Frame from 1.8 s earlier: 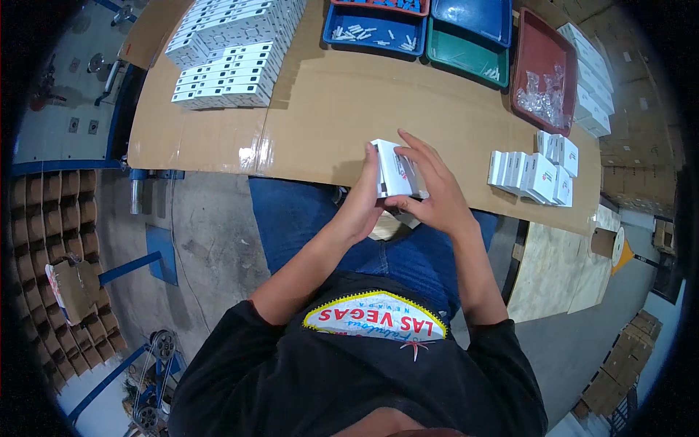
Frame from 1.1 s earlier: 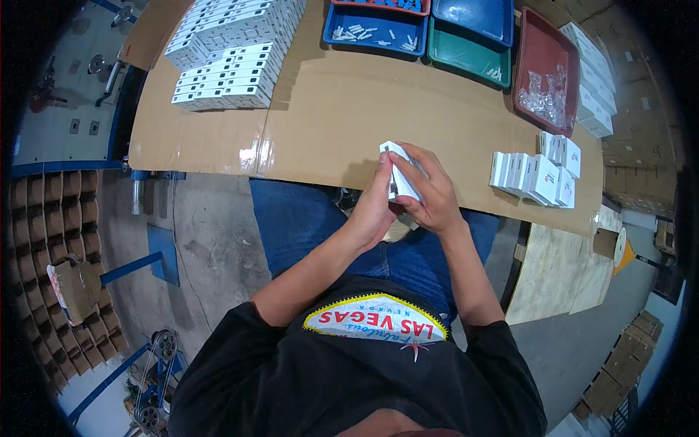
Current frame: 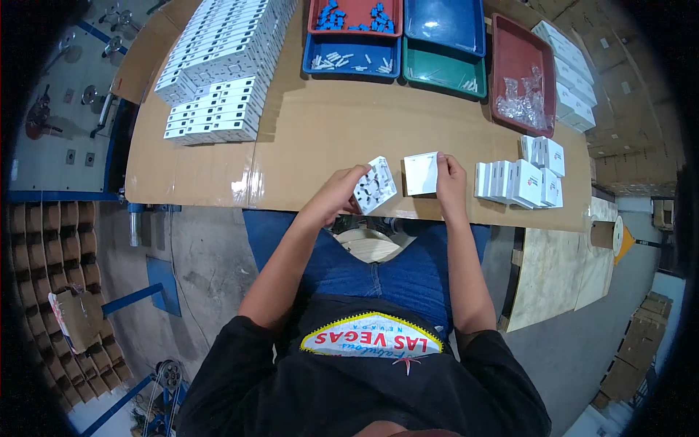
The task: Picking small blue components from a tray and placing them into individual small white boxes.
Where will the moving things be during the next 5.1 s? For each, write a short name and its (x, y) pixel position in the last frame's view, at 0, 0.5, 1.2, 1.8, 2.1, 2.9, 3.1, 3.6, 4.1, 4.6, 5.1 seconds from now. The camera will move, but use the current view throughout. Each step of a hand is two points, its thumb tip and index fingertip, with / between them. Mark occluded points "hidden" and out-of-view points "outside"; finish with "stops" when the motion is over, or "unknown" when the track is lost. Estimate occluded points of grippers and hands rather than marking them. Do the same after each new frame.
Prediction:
white square plastic housing: (374, 186) (362, 166) (370, 154) stops
white square cover plate: (422, 174) (417, 159) (421, 156) stops
small clear plastic bag: hidden hidden hidden hidden hidden hidden hidden (530, 74) (527, 73) (432, 170) (421, 180)
left hand: (366, 164)/(375, 177) (369, 187)/(338, 147) (365, 179)/(358, 135) (359, 175)/(342, 135) (352, 174)/(336, 136) (350, 176)/(336, 139) (349, 175)/(337, 139) (351, 171)/(336, 137) (357, 171)/(337, 137) (439, 174)/(428, 152) (411, 174)/(412, 166)
right hand: (439, 153)/(431, 160) (411, 177)/(426, 159) (410, 173)/(427, 156) (557, 116)/(557, 109) (550, 100)/(551, 99) (540, 107)/(539, 105) (532, 93)/(534, 90) (530, 81)/(528, 72) (533, 72)/(534, 71) (445, 163)/(444, 163) (432, 178)/(432, 175)

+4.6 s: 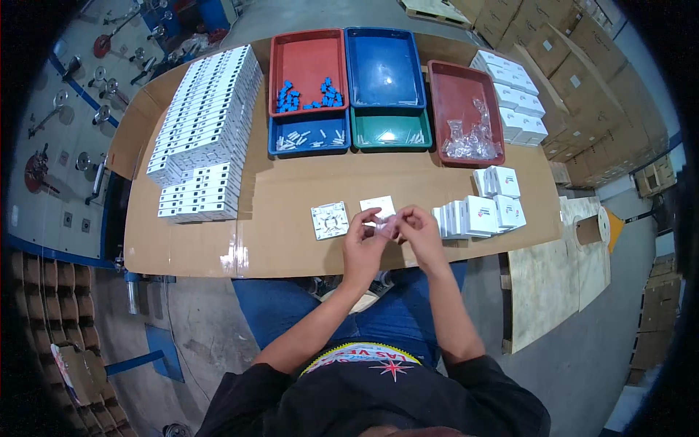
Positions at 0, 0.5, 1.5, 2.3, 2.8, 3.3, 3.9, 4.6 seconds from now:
small clear plastic bag: (386, 226) (377, 237) (376, 240) (377, 246) (371, 252) (366, 240) (295, 226) (302, 232)
left hand: (391, 229)/(379, 212) (366, 234)/(367, 227) (375, 250)/(373, 233) (368, 248)/(368, 242) (372, 254)/(373, 236) (370, 249)/(369, 226) (306, 225)/(299, 212) (310, 234)/(302, 220)
right hand: (396, 217)/(396, 217) (387, 233)/(388, 231) (386, 237)/(385, 225) (386, 244)/(388, 240) (381, 245)/(382, 240) (374, 236)/(377, 232) (404, 140)/(401, 139) (385, 101)/(383, 100)

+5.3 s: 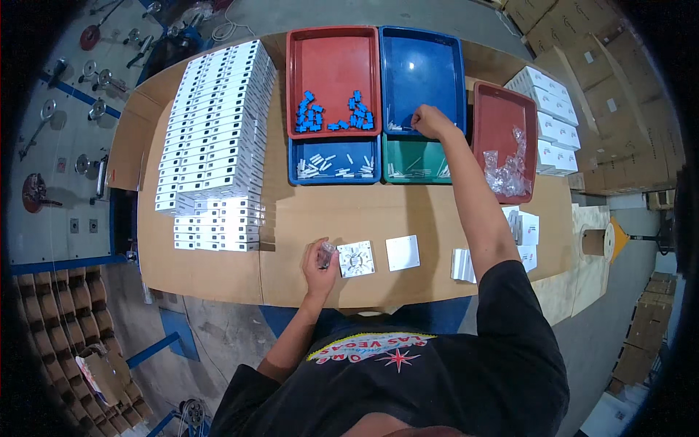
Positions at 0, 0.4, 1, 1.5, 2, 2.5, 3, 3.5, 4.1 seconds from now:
small clear plastic bag: (325, 255) (330, 253) (337, 251) (335, 250) (338, 249) (339, 248) (331, 248) stops
small metal screw: hidden (403, 147) (340, 246) hidden hidden hidden hidden hidden hidden
white wall plug: hidden hidden hidden hidden (349, 218) (346, 238) hidden hidden hidden
left hand: (334, 251)/(327, 239) (337, 251)/(329, 239) (348, 253)/(337, 237) (347, 250)/(335, 235) (348, 251)/(334, 235) (349, 250)/(335, 233) (342, 249)/(331, 233) stops
right hand: (419, 124)/(416, 123) (404, 157)/(404, 152) (346, 246)/(346, 242) (353, 150)/(354, 145) (354, 216)/(348, 210) (347, 238)/(349, 236) (385, 224)/(387, 222) (417, 202)/(418, 195) (421, 126)/(415, 118)

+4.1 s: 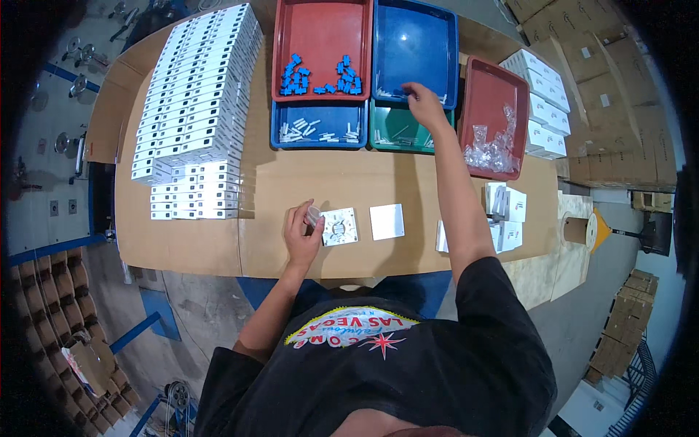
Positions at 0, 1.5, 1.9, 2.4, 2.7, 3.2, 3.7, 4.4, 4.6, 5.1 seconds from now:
small metal screw: hidden (375, 139) (318, 203) hidden hidden hidden hidden hidden hidden hidden
white wall plug: hidden hidden hidden hidden hidden (326, 130) (324, 207) hidden hidden hidden
right hand: (409, 95)/(403, 87) (376, 137)/(371, 133) (322, 204)/(319, 198) (329, 187)/(328, 182) (326, 134)/(325, 128) (329, 135)/(329, 131) (328, 209)/(328, 205) (411, 133)/(409, 128) (408, 133)/(406, 132) (419, 129)/(419, 119)

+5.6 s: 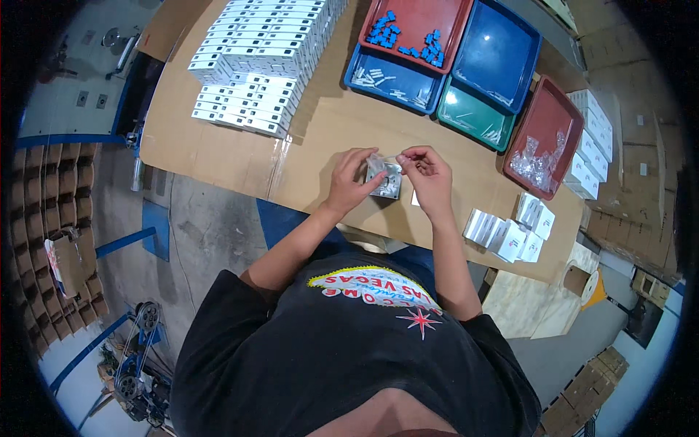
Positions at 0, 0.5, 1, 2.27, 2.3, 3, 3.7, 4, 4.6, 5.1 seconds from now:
small clear plastic bag: (377, 166) (382, 167) (382, 170) (400, 172) stops
left hand: (382, 172)/(374, 150) (393, 176)/(389, 150) (396, 177)/(395, 151) (400, 168)/(402, 162) stops
right hand: (402, 159)/(404, 154) (396, 164)/(400, 159) (399, 172)/(399, 167) (419, 174)/(416, 169) (419, 174)/(416, 169) (417, 174)/(415, 164) (416, 170)/(416, 166) stops

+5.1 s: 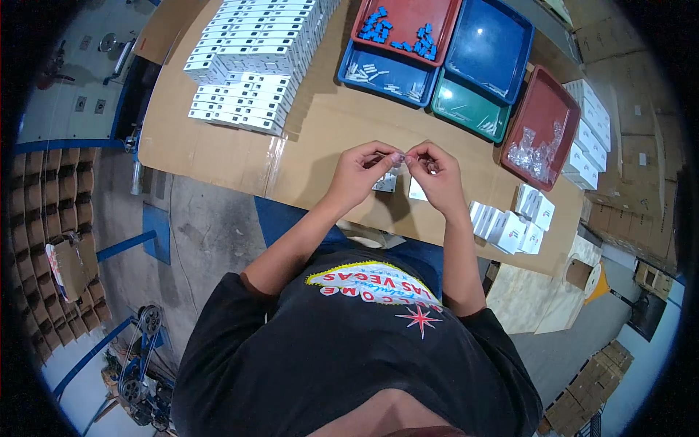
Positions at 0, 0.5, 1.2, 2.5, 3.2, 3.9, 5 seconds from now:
small clear plastic bag: (399, 162) (398, 162) (397, 162) (402, 160) (393, 167) (381, 175) (381, 178)
left hand: (394, 159)/(398, 154) (396, 159)/(398, 154) (391, 154)/(394, 155) (391, 164)/(392, 147) (383, 167)/(384, 151) (374, 180)/(378, 167) (373, 177)/(378, 171)
right hand: (407, 161)/(408, 160) (405, 160)/(406, 159) (408, 159)/(406, 156) (417, 162)/(418, 159) (407, 168)/(406, 157) (392, 183)/(390, 174) (389, 183)/(392, 179)

